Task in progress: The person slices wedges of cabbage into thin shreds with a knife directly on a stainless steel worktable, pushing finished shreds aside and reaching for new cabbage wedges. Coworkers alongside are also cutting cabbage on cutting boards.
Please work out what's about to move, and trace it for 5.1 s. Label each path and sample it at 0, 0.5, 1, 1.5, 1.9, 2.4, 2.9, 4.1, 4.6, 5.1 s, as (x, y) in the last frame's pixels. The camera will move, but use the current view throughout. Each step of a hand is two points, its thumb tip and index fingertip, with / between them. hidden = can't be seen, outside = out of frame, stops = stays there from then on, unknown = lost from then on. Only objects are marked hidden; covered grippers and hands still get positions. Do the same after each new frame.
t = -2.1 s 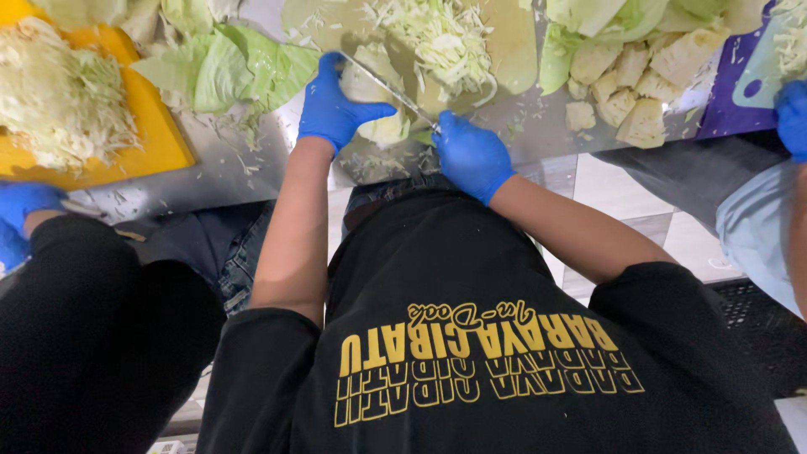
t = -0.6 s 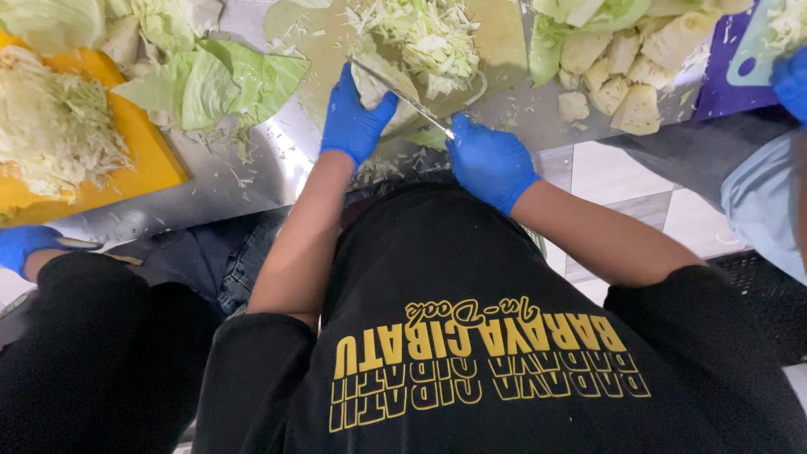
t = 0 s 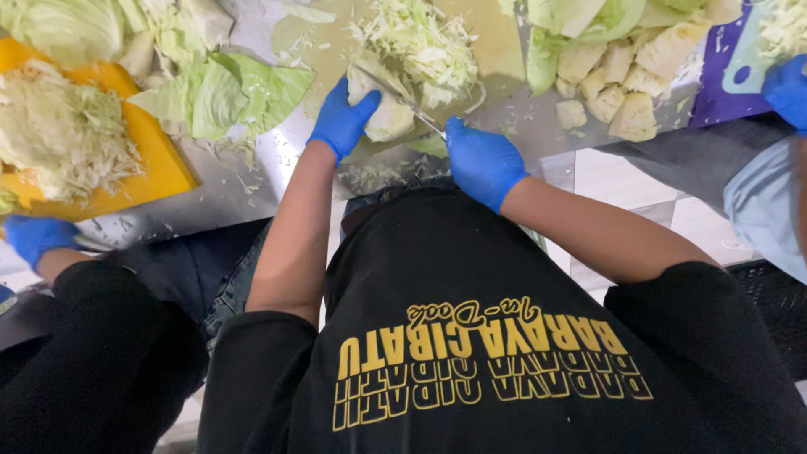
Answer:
red-handled kitchen knife: (409, 105) (390, 112) (368, 82) (416, 117) (382, 91) (395, 114) (389, 124) (380, 107) (386, 104) (392, 123)
cabbage wedge: (382, 101) (347, 99) (354, 96) (354, 95) (346, 107) (345, 98) (347, 99) (350, 104) stops
left hand: (378, 92)/(352, 70) (361, 121)/(304, 90) (368, 109)/(313, 95) (374, 108)/(299, 84) (380, 130)/(302, 100) (377, 114)/(305, 92) (370, 108)/(310, 80) (372, 123)/(313, 89) (382, 130)/(322, 96) (375, 133)/(318, 100)
right hand: (452, 142)/(452, 125) (431, 151)/(438, 139) (412, 121)/(415, 107) (447, 163)/(455, 153) (421, 141)/(422, 132) (422, 152)/(425, 138) (421, 149)/(420, 129) (416, 140)/(417, 124) (424, 156)/(426, 136) (416, 158)/(422, 136)

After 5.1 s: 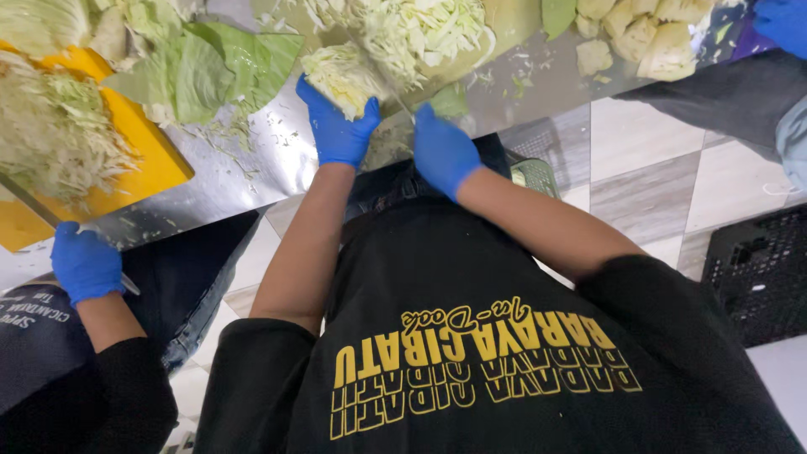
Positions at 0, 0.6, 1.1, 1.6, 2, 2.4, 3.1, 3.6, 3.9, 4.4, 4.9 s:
red-handled kitchen knife: (392, 88) (388, 97) (370, 65) (407, 36) (368, 85) (356, 49) (373, 94) (377, 77) (356, 51) (347, 53) (358, 59)
pile of shredded cabbage: (425, 28) (425, 28) (425, 28) outside (408, 11) stops
left hand: (375, 101)/(310, 69) (372, 103)/(303, 73) (366, 101)/(298, 71) (345, 76)/(304, 47) (352, 80)/(312, 53) (355, 85)/(309, 55) (357, 87)/(313, 54) (354, 85)/(314, 55) (353, 90)/(315, 61) stops
right hand: (421, 125)/(426, 100) (410, 128)/(415, 112) (410, 117)/(413, 97) (429, 74)/(445, 62) (414, 111)/(433, 119) (391, 79)/(415, 93) (408, 116)/(427, 129) (412, 107)/(423, 106) (390, 83)/(412, 101) (389, 85)/(408, 98) (389, 88)/(411, 107)

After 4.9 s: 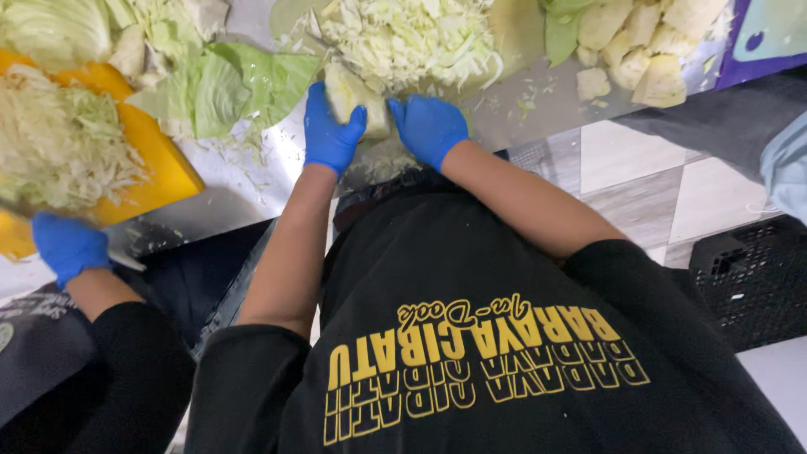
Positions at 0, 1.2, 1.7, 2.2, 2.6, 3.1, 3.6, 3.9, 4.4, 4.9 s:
red-handled kitchen knife: (366, 78) (376, 85) (384, 70) (375, 64) (386, 86) (382, 103) (386, 87) (379, 87) (385, 78) (380, 88)
cabbage wedge: (354, 96) (368, 84) (367, 88) (363, 86) (363, 88) (360, 92) (360, 88) (355, 90) (349, 79) (321, 61)
left hand: (364, 110)/(321, 79) (377, 85)/(339, 50) (372, 92)/(341, 60) (372, 97)/(339, 68) (370, 104)/(335, 73) (369, 108)/(331, 74) (371, 113)/(331, 79) (369, 110)/(329, 79) (352, 90)/(318, 69) (350, 81)/(288, 58)
right hand: (396, 107)/(415, 125) (418, 106)/(435, 115) (413, 97)/(432, 112) (411, 106)/(425, 116) (411, 121)/(423, 127) (408, 121)/(425, 140) (416, 134)/(419, 131) (399, 120)/(406, 120) (408, 96)/(428, 118) (422, 122)/(434, 107)

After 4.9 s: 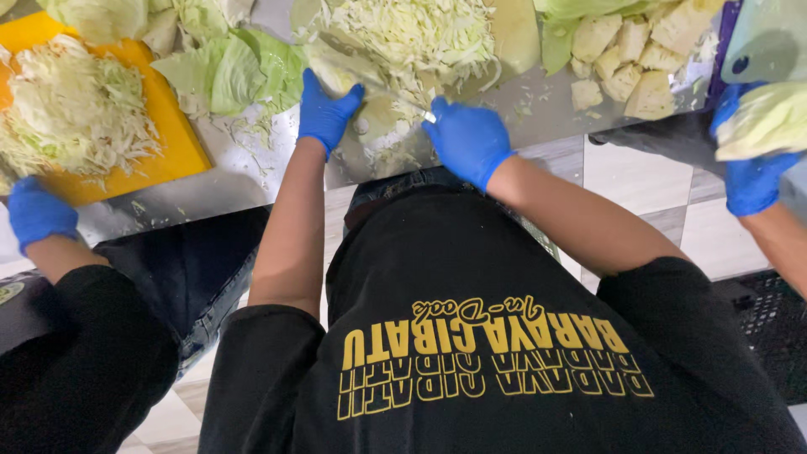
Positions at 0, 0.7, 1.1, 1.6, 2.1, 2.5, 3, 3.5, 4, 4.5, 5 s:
red-handled kitchen knife: (391, 91) (382, 117) (382, 112) (381, 107) (373, 109) (381, 94) (421, 73) (390, 93) (391, 68) (394, 96) (392, 97)
cabbage wedge: (338, 68) (351, 97) (349, 97) (347, 92) (341, 94) (344, 81) (349, 78) (370, 76) (373, 74) (362, 77) (365, 80)
pile of shredded cabbage: (416, 35) (416, 35) (416, 35) (416, 35) (416, 35) (416, 35) (435, 22) (426, 33) stops
left hand: (364, 87)/(308, 65) (371, 112)/(318, 90) (375, 114)/(321, 92) (371, 110)/(318, 85) (368, 112)/(314, 84) (365, 96)/(310, 71) (356, 93)/(322, 74) (371, 83)/(343, 63) (372, 75)/(344, 59) (382, 95)/(343, 68) (382, 97)/(345, 68)
right hand: (428, 126)/(441, 113) (419, 145)/(430, 133) (415, 141)/(427, 131) (412, 136)/(423, 130) (405, 137)/(412, 128) (410, 120)/(417, 111) (443, 106)/(453, 101) (423, 125)/(434, 118) (426, 94)/(427, 77) (431, 139)/(441, 123) (426, 134)/(434, 122)

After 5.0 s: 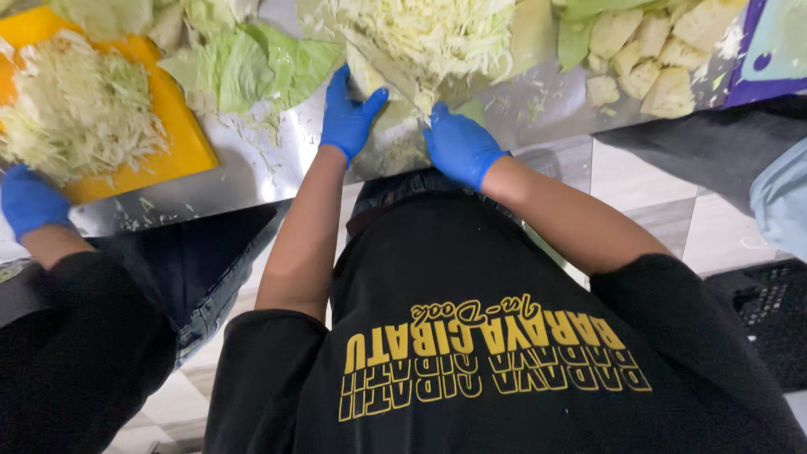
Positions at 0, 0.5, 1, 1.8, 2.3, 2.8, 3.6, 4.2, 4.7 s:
red-handled kitchen knife: (398, 91) (403, 93) (420, 63) (394, 82) (398, 78) (384, 82) (386, 84) (359, 79) (365, 79)
cabbage wedge: (371, 73) (370, 66) (372, 57) (378, 67) (380, 64) (373, 69) (367, 72) (372, 74) (374, 73)
left hand: (388, 90)/(351, 60) (385, 90)/(347, 60) (378, 74)/(345, 45) (380, 75)/(353, 52) (382, 77)/(353, 49) (378, 79)/(349, 52) (378, 87)/(346, 58) stops
right hand: (433, 129)/(441, 116) (429, 129)/(441, 116) (442, 98)/(454, 84) (429, 110)/(432, 98) (426, 116)/(430, 95) (420, 114)/(426, 97) (415, 122)/(424, 116) (397, 108)/(416, 120) (400, 109)/(416, 128)

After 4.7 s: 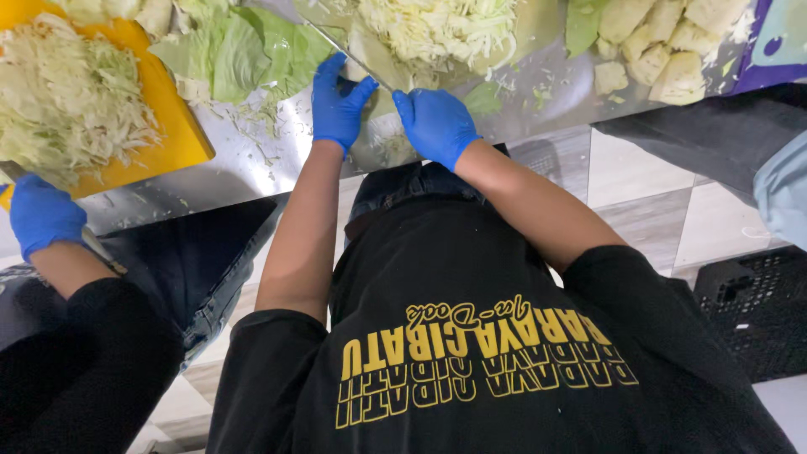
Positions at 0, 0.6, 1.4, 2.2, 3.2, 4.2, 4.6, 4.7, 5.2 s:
red-handled kitchen knife: (363, 67) (410, 80) (396, 46) (373, 73) (433, 71) (379, 69) (395, 67) (403, 50) (389, 78)
cabbage wedge: (372, 61) (371, 57) (377, 64) (358, 64) (359, 49) (364, 60) (358, 43) (363, 42) (365, 48)
pile of shredded cabbage: (439, 28) (438, 30) (442, 16) (442, 16) (442, 16) (442, 16) (442, 16) (459, 22) (445, 11)
left hand: (378, 79)/(345, 48) (382, 73)/(350, 39) (382, 81)/(347, 47) (375, 81)/(331, 53) (376, 66)/(340, 36) (378, 74)/(337, 37) (376, 60)/(334, 30) (373, 61)/(335, 31) (367, 61)/(344, 42)
right hand: (400, 98)/(416, 118) (431, 96)/(438, 117) (415, 56)/(433, 78) (406, 95)/(427, 112) (443, 66)/(450, 111) (400, 92)/(414, 111) (415, 88)/(429, 110) (419, 63)/(434, 92) (414, 109)/(429, 99)

